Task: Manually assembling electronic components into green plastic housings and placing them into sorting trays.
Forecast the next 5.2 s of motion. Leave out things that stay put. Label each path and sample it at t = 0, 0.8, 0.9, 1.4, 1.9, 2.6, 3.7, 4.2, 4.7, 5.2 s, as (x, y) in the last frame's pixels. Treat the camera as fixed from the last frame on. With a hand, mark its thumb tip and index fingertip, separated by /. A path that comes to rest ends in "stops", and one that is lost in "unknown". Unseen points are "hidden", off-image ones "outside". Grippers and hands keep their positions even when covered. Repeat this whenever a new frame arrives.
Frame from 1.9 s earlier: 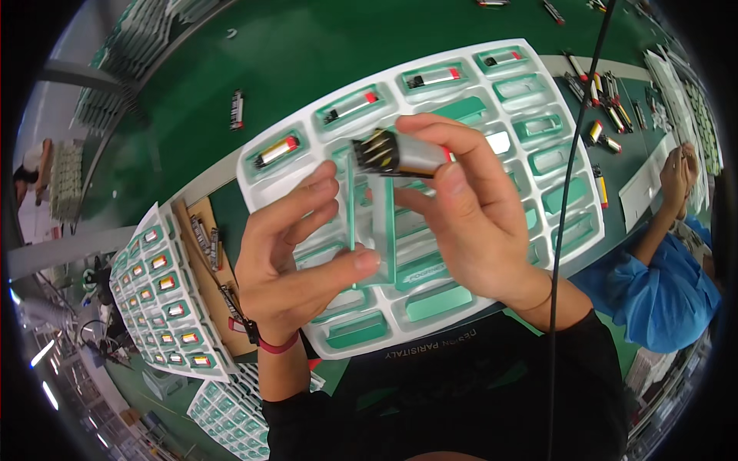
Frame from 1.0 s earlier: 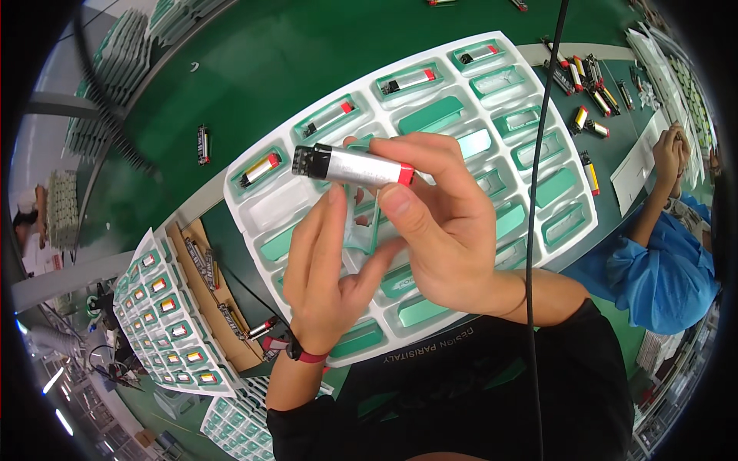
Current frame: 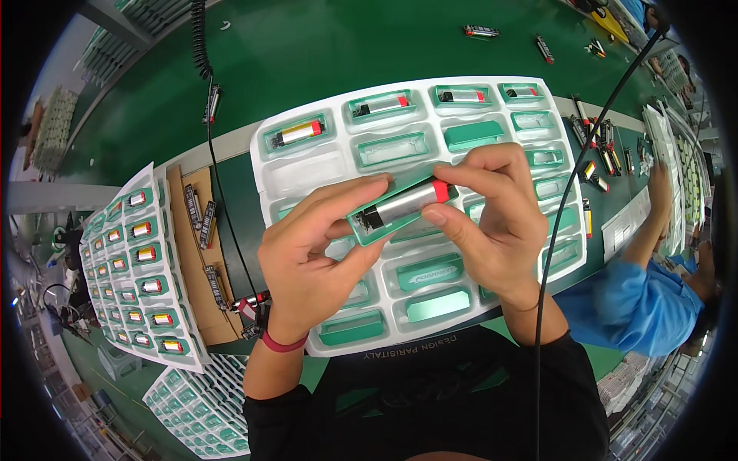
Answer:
silver battery module with red cap: (404, 204) (389, 192) (385, 189) (388, 189) (391, 187) (449, 165) (399, 192) (395, 190) (391, 178) (402, 196)
green plastic housing: (399, 205) (377, 188) (375, 187) (385, 185) (387, 184) (362, 189) (394, 190) (370, 185) (359, 178) (381, 180)
left hand: (382, 237)/(383, 179) (370, 224)/(358, 168) (369, 222)/(354, 168) (381, 219)/(369, 167) (378, 218)/(370, 164) (361, 213)/(345, 155) (384, 226)/(377, 168) (346, 211)/(337, 170) (347, 200)/(333, 158) (379, 227)/(363, 158)
right hand: (424, 217)/(437, 172) (414, 205)/(444, 171) (411, 203)/(439, 172) (423, 187)/(431, 172) (411, 194)/(431, 173) (478, 176)/(489, 140) (427, 191)/(439, 171) (412, 197)/(435, 178) (401, 185)/(411, 173) (414, 209)/(438, 182)

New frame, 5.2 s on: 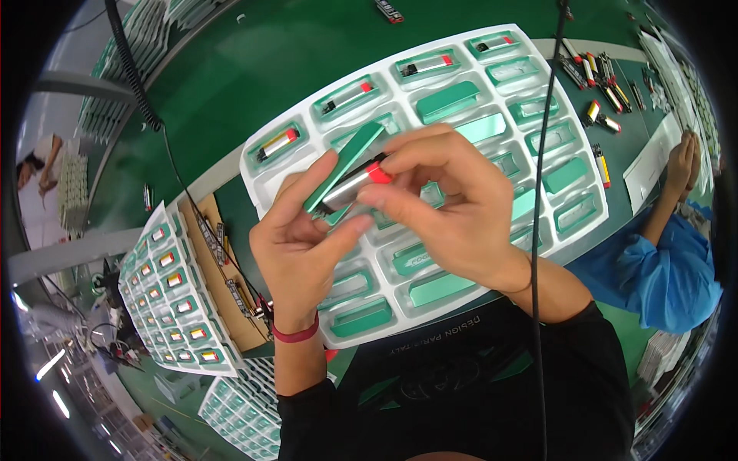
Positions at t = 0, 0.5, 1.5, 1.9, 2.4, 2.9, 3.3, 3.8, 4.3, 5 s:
silver battery module with red cap: (353, 187) (369, 180) (351, 181) (354, 184) (338, 200) (435, 92) (566, 83) (563, 81) stops
green plastic housing: (346, 173) (358, 175) (347, 178) (357, 183) (327, 188) (281, 152) (175, 192) (140, 210) (154, 221) (281, 297)
silver and yellow battery module with red cap: (148, 197) (148, 197) (148, 197) (148, 197) (148, 197) (148, 197) hidden hidden hidden (222, 211)
left hand: (357, 219)/(322, 157) (370, 217)/(338, 150) (361, 223)/(329, 161) (331, 212)/(319, 174) (356, 239)/(303, 177) (234, 172)/(243, 142) (128, 217)/(138, 222) (127, 197)/(124, 200) (123, 201)/(122, 203) (263, 221)/(241, 160)
right hand: (370, 196)/(387, 164) (380, 184)/(391, 150) (372, 178)/(383, 144) (361, 199)/(375, 145) (356, 223)/(366, 154) (468, 86)/(469, 49) (563, 79)/(557, 71) (596, 91)/(593, 77) (542, 245)/(530, 240) (310, 215)/(296, 138)

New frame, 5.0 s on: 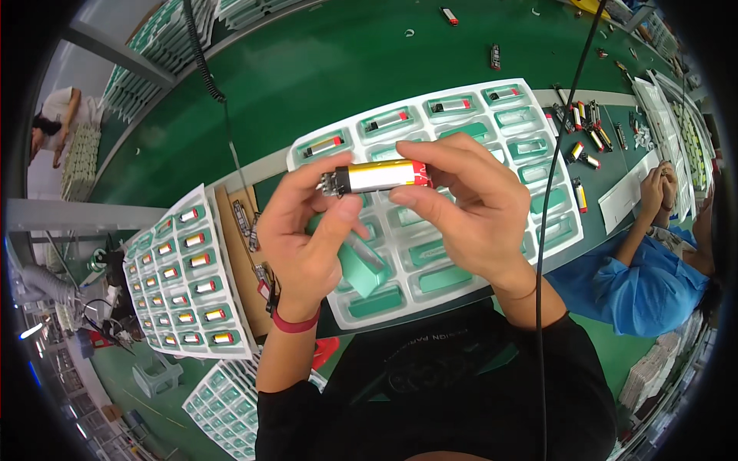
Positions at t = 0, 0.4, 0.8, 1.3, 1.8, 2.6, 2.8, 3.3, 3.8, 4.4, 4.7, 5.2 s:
green plastic housing: (355, 258) (356, 261) (379, 234) (451, 171) (443, 169) (443, 190) (440, 180) (425, 174) (430, 174) (427, 193) (412, 188) (414, 234)
silver and yellow battery module with red cap: (375, 177) (383, 189) (400, 169) (454, 101) (459, 118) (444, 187) (440, 180) (421, 176) (420, 177) hidden hidden hidden
left hand: (353, 200)/(340, 156) (332, 209)/(335, 178) (361, 176)/(360, 153) (430, 177)/(425, 139) (436, 202)/(421, 144) (433, 221)/(432, 170) (431, 217)/(428, 164) (414, 206)/(403, 157) (416, 199)/(407, 154) (396, 201)/(399, 176) (389, 192)/(390, 174) (397, 250)/(397, 224)
right hand: (394, 199)/(400, 150) (421, 208)/(407, 161) (436, 171)/(418, 151) (464, 134)/(466, 106) (470, 149)/(473, 120) (467, 195)/(465, 166) (461, 186)/(471, 166) (443, 178)/(453, 170) (441, 175)/(449, 166) (439, 206)/(437, 190) (423, 203)/(434, 191) (422, 247)/(422, 224)

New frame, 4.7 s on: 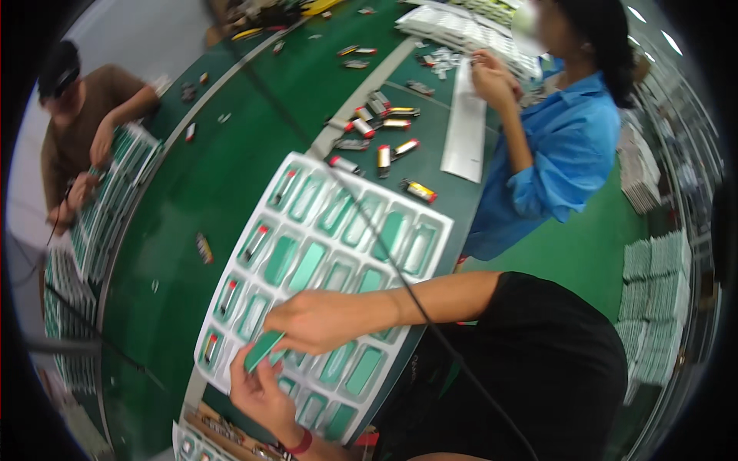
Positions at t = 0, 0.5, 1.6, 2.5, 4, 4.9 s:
green plastic housing: (264, 349) (310, 376) (294, 368) (281, 396) (229, 366) (229, 366)
silver and yellow battery module with red cap: hidden hidden hidden (270, 391) (229, 366) (229, 366)
silver battery module with red cap: (204, 248) (204, 248) (204, 248) (204, 248) (169, 318) (241, 352)
left hand: (260, 358)/(251, 344) (301, 390)/(281, 377) (292, 392)/(268, 382) (263, 405)/(236, 410) (168, 320)/(151, 310) (218, 384)/(202, 370)
right hand: (283, 350)/(284, 332) (313, 376)/(295, 364) (302, 370)/(278, 364) (291, 395)/(259, 406) (275, 330)/(254, 309) (257, 356)/(227, 341)

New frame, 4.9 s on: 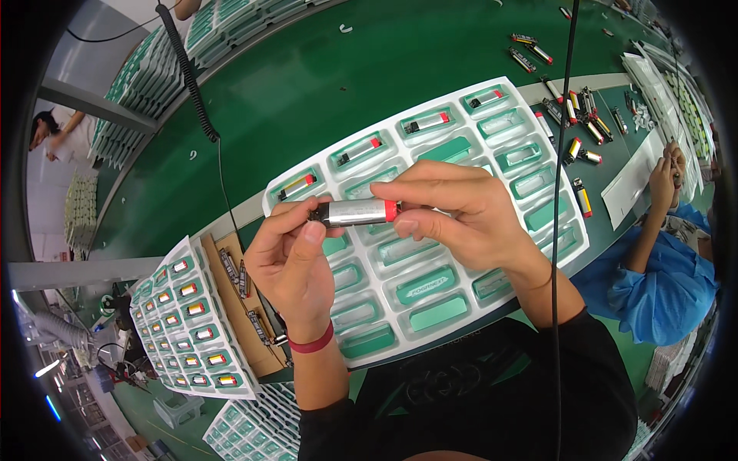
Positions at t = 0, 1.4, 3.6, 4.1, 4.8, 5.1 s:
silver battery module with red cap: (355, 212) (433, 137) (437, 131) (397, 158) (395, 231) (391, 234)
green plastic housing: (371, 183) (411, 186) (454, 212) (440, 258) (380, 233) (377, 237)
left hand: (311, 230)/(303, 202) (422, 181)/(382, 138) (438, 237)/(433, 188) (433, 277)/(426, 202) (388, 265)/(350, 222) (393, 268)/(356, 225)
right hand: (396, 232)/(376, 191) (466, 153)/(447, 124) (484, 151)/(469, 116) (441, 178)/(433, 137) (416, 242)/(411, 203) (410, 244)/(403, 210)

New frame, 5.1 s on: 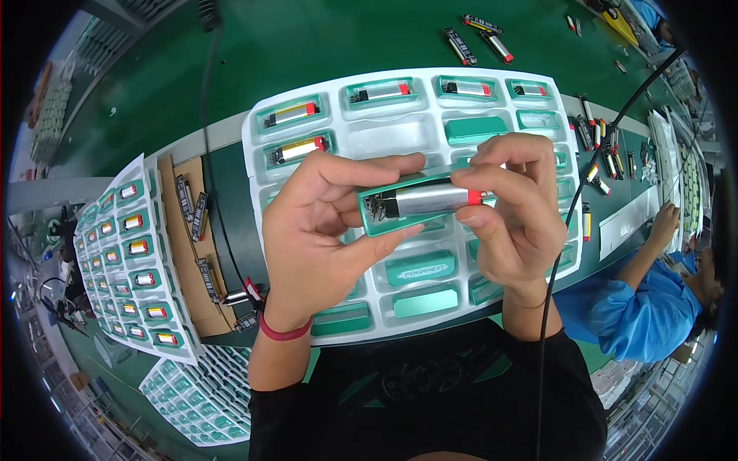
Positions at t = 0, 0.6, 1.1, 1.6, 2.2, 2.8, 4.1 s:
silver battery module with red cap: (424, 201) (414, 192) (401, 186) hidden hidden hidden hidden
green plastic housing: (421, 201) (410, 190) (404, 184) (399, 227) (386, 264) (404, 279) hidden
silver and yellow battery module with red cap: (459, 47) (459, 47) (459, 47) (459, 47) (459, 47) (459, 47) (339, 136)
left hand: (415, 244)/(389, 176) (405, 223)/(379, 176) (399, 219)/(360, 178) (380, 239)/(382, 200) (370, 273)/(380, 245) (378, 285)/(397, 257) (290, 199)/(255, 127)
right hand: (446, 219)/(454, 174) (435, 203)/(455, 159) (422, 198)/(472, 135) (423, 250)/(426, 206) (417, 290)/(437, 264) (425, 294)/(423, 264) (339, 138)/(329, 165)

